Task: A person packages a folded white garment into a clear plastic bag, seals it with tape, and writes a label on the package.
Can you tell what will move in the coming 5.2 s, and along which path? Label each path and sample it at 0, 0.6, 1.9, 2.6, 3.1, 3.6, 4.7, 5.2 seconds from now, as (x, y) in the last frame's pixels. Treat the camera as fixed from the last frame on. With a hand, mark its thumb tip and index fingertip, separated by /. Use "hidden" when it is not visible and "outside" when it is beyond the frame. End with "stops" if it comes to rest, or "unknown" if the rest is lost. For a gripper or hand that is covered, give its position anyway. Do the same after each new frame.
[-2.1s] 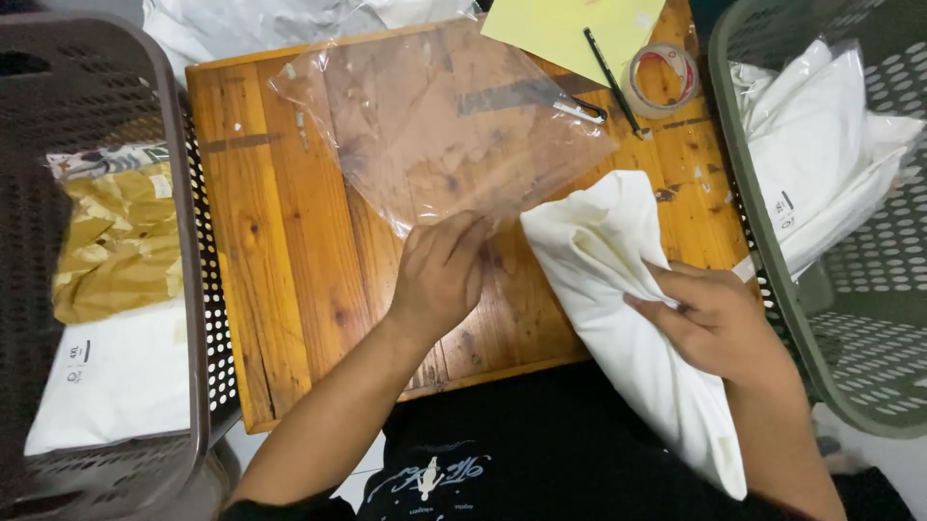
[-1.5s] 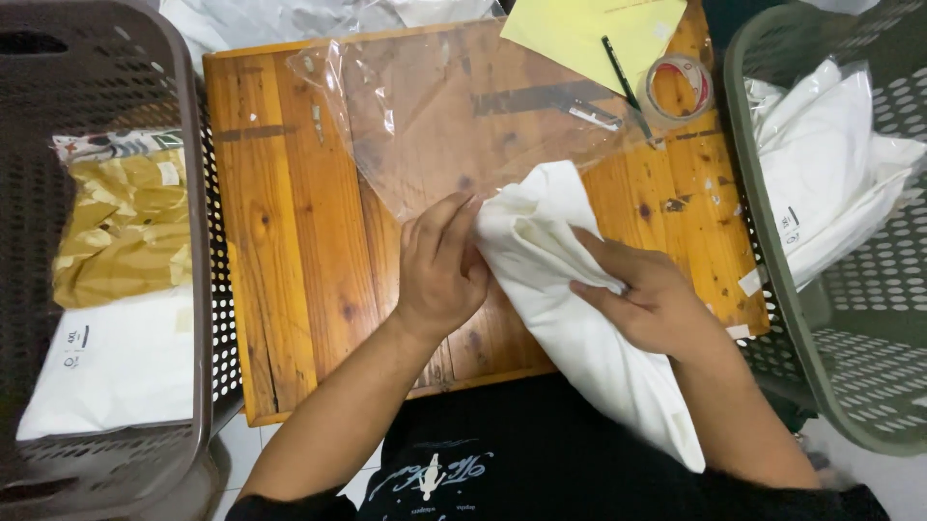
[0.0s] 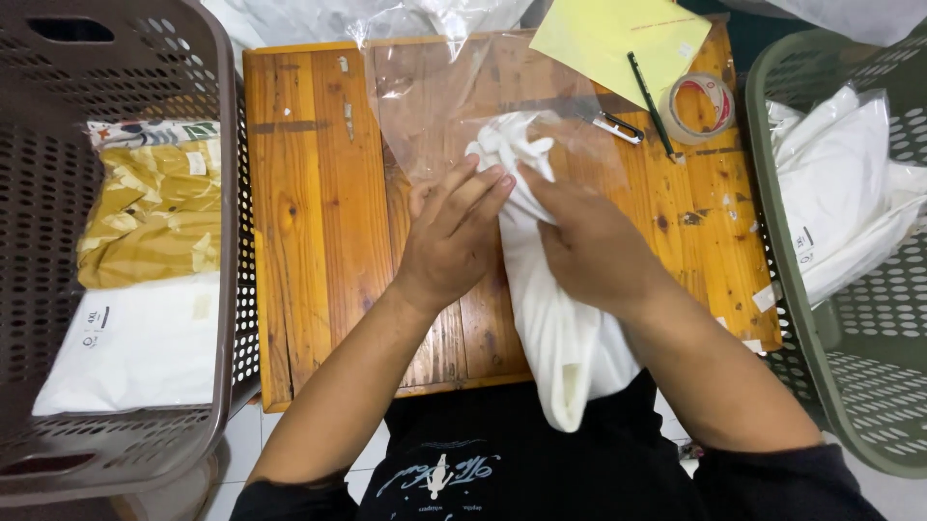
folded white garment: (547, 263) (510, 251) (492, 235) (491, 214) (466, 198) (489, 192) (498, 205) (506, 208)
clear plastic bag: (478, 101) (427, 90) (462, 107) (510, 120) (479, 121) (492, 127) stops
left hand: (482, 205)/(512, 181) (485, 226)/(515, 207) (409, 169)/(433, 144) (429, 186)/(451, 160) (389, 195)/(412, 143) (422, 215)/(457, 158) (450, 225)/(446, 213) (432, 215)/(431, 213)
right hand: (541, 225)/(513, 170) (499, 217)/(473, 155) (495, 207)/(493, 154) (476, 221)/(506, 134) (499, 278)/(530, 174) (526, 241)/(545, 192) (537, 243)/(546, 187) (546, 235)/(553, 179)

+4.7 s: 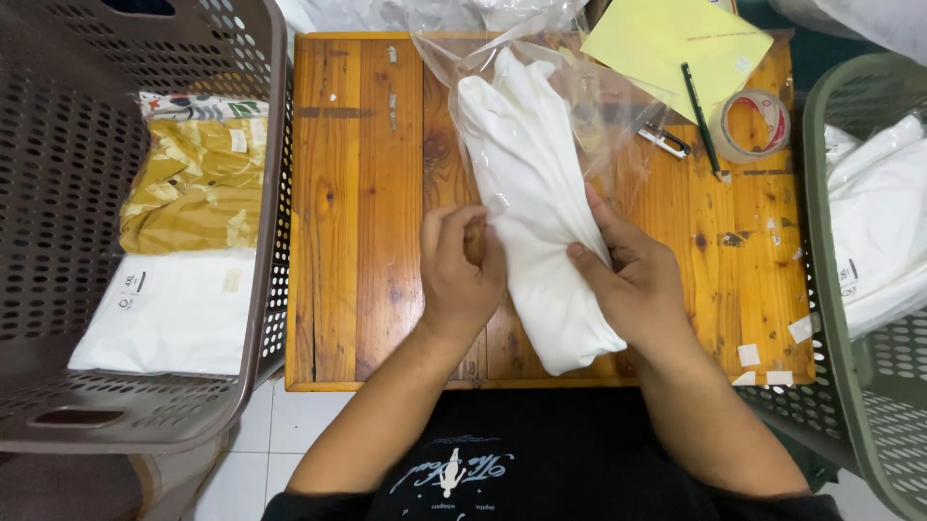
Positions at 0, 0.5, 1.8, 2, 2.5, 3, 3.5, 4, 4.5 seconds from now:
folded white garment: (539, 210) (546, 213) (512, 171) (511, 166) (480, 139) (479, 143) (454, 115) (427, 92) (436, 114)
clear plastic bag: (543, 123) (546, 127) (461, 128) (465, 131) (460, 133) (470, 142) (454, 133) (443, 125) (452, 136)
left hand: (488, 225)/(486, 213) (470, 214)/(470, 212) (520, 216)/(457, 175) (527, 246)/(468, 186) (507, 257)/(467, 186) (506, 250)/(460, 182) (487, 261)/(449, 186) (474, 255)/(437, 182) (456, 221)/(428, 194)
right hand: (575, 251)/(590, 196) (585, 244)/(597, 188) (554, 239)/(542, 209) (551, 227)/(542, 213) (518, 202)/(508, 175) (511, 255)/(525, 185) (499, 199)/(494, 167) (473, 171)/(474, 137) (503, 164)/(516, 124)

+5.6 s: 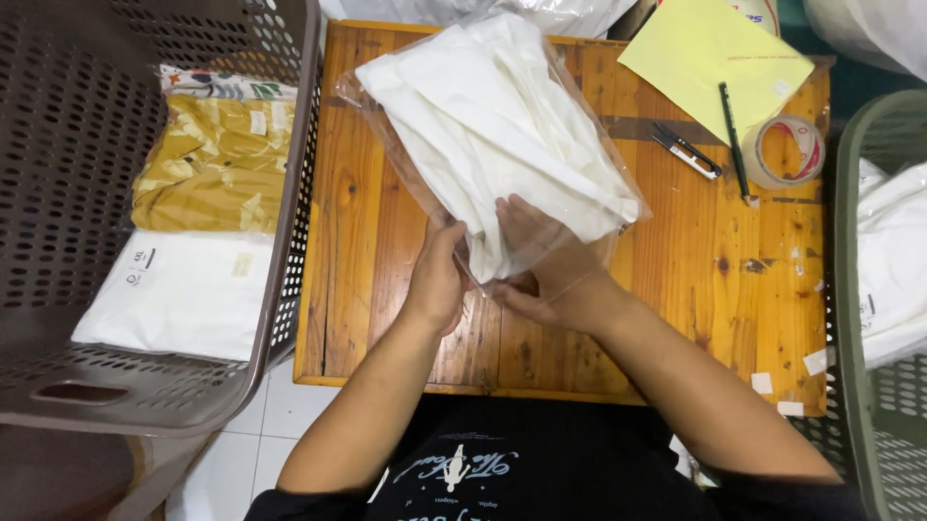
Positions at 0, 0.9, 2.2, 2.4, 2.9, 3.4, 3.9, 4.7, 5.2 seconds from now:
folded white garment: (492, 142) (484, 144) (486, 178) (490, 180) (504, 188) (514, 187) (516, 185) (514, 191) (494, 180)
clear plastic bag: (492, 148) (490, 149) (492, 178) (495, 180) (501, 187) (511, 188) (514, 187) (525, 200) (508, 189)
left hand: (462, 216)/(465, 193) (458, 208)/(454, 195) (518, 309)/(464, 248) (530, 308)/(540, 269) (577, 323)/(584, 328) (577, 334)/(595, 333) (577, 334)/(594, 331) (607, 334)/(618, 332) (610, 331)/(623, 331)
right hand: (495, 300)/(499, 216) (477, 273)/(454, 249) (532, 312)/(542, 243) (574, 281)/(564, 233) (591, 307)/(594, 293) (611, 271)/(612, 276) (635, 286)/(637, 289) (515, 279)/(517, 224) (508, 215)/(505, 187)

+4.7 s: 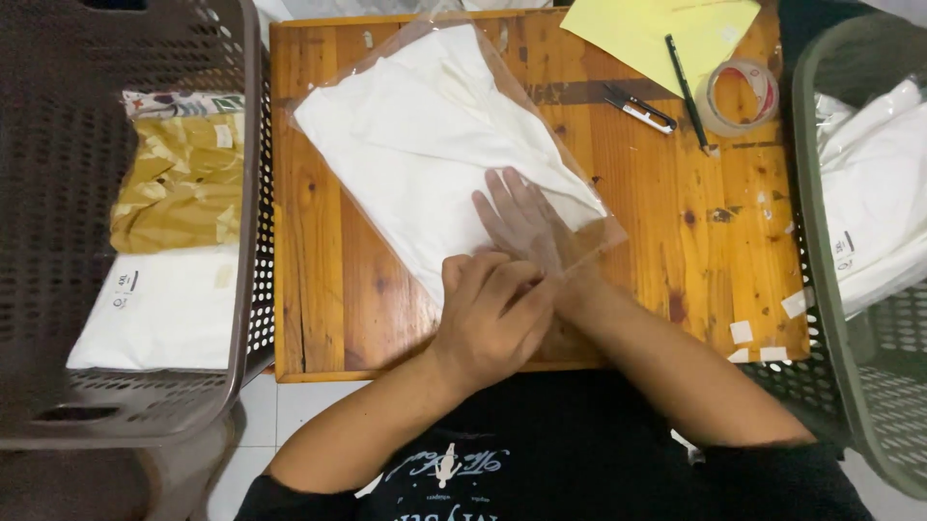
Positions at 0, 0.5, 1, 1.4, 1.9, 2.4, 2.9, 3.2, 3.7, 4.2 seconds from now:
folded white garment: (446, 156) (435, 152) (438, 151) (442, 153) (437, 154) (445, 155) (453, 153) (457, 153) (469, 159) (485, 157)
clear plastic bag: (452, 162) (430, 152) (434, 151) (434, 151) (426, 154) (424, 156) (437, 154) (437, 153) (455, 159) (487, 156)
left hand: (548, 285)/(560, 282) (544, 278)/(560, 278) (554, 265)/(565, 272) (550, 262)/(562, 273) (549, 270)/(569, 273) (563, 263)/(574, 260) (596, 271)/(605, 271) (587, 276)/(593, 279) (602, 270)/(606, 280) (616, 263)/(619, 280)
right hand: (477, 251)/(472, 197) (464, 190)/(458, 162) (460, 156)/(485, 101) (435, 154)/(434, 101) (418, 114)/(438, 64) (398, 81)/(424, 25) (395, 93)/(417, 38) (399, 95)/(428, 36) (422, 119)/(456, 56) (475, 154)/(515, 104)

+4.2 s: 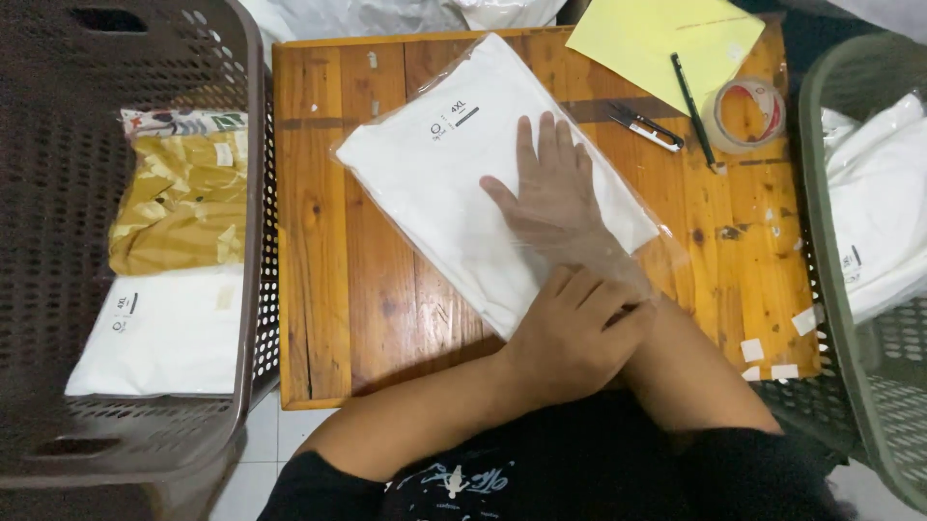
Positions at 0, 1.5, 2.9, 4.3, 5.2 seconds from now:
folded white garment: (492, 181) (487, 174) (487, 212) (489, 184) (483, 183)
clear plastic bag: (500, 188) (498, 185) (498, 211) (497, 192) (490, 200)
left hand: (636, 299)/(638, 314) (563, 326)/(562, 272) (515, 362)/(505, 373) (494, 342)/(489, 348) (624, 199)/(596, 161)
right hand: (482, 177)/(521, 125) (556, 340)/(536, 244) (539, 371)/(527, 347) (488, 415)/(469, 300) (741, 154)/(752, 125)

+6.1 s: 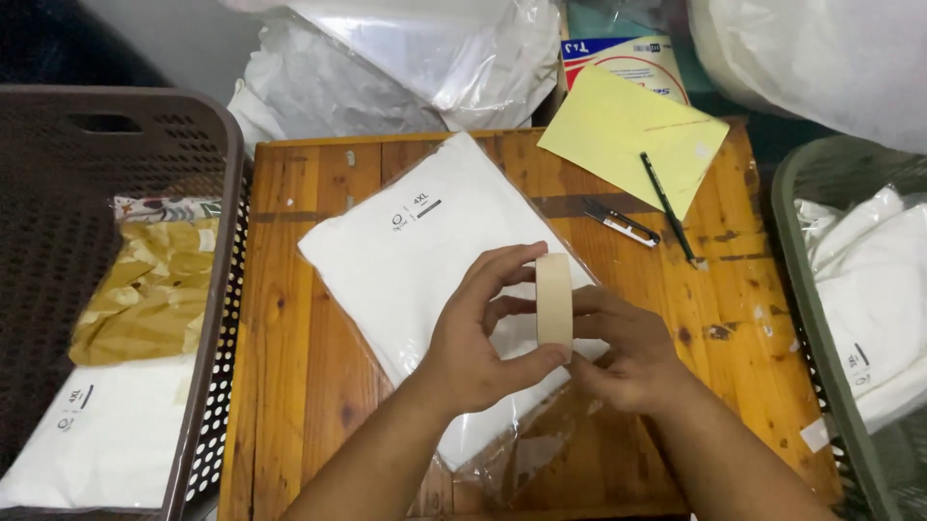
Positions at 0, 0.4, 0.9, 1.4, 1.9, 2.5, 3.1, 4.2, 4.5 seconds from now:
roll of tape: (553, 304) (587, 292) (604, 281) (606, 280) (593, 282) (596, 294) (577, 303) (604, 291) (604, 294)
left hand: (568, 355)/(537, 248) (584, 352)/(567, 261) (590, 336)/(595, 308) (595, 330)/(581, 320) (556, 312)/(562, 307) (542, 316)/(543, 318) (545, 327)/(548, 317) (568, 332)/(570, 324) (580, 339)/(573, 324)
right hand: (558, 351)/(556, 335) (597, 357)/(589, 343) (600, 353)/(592, 317) (594, 351)/(585, 327) (571, 344)/(579, 337) (563, 349)/(569, 337) (571, 331)/(565, 302) (581, 336)/(571, 326) (587, 329)/(586, 323)

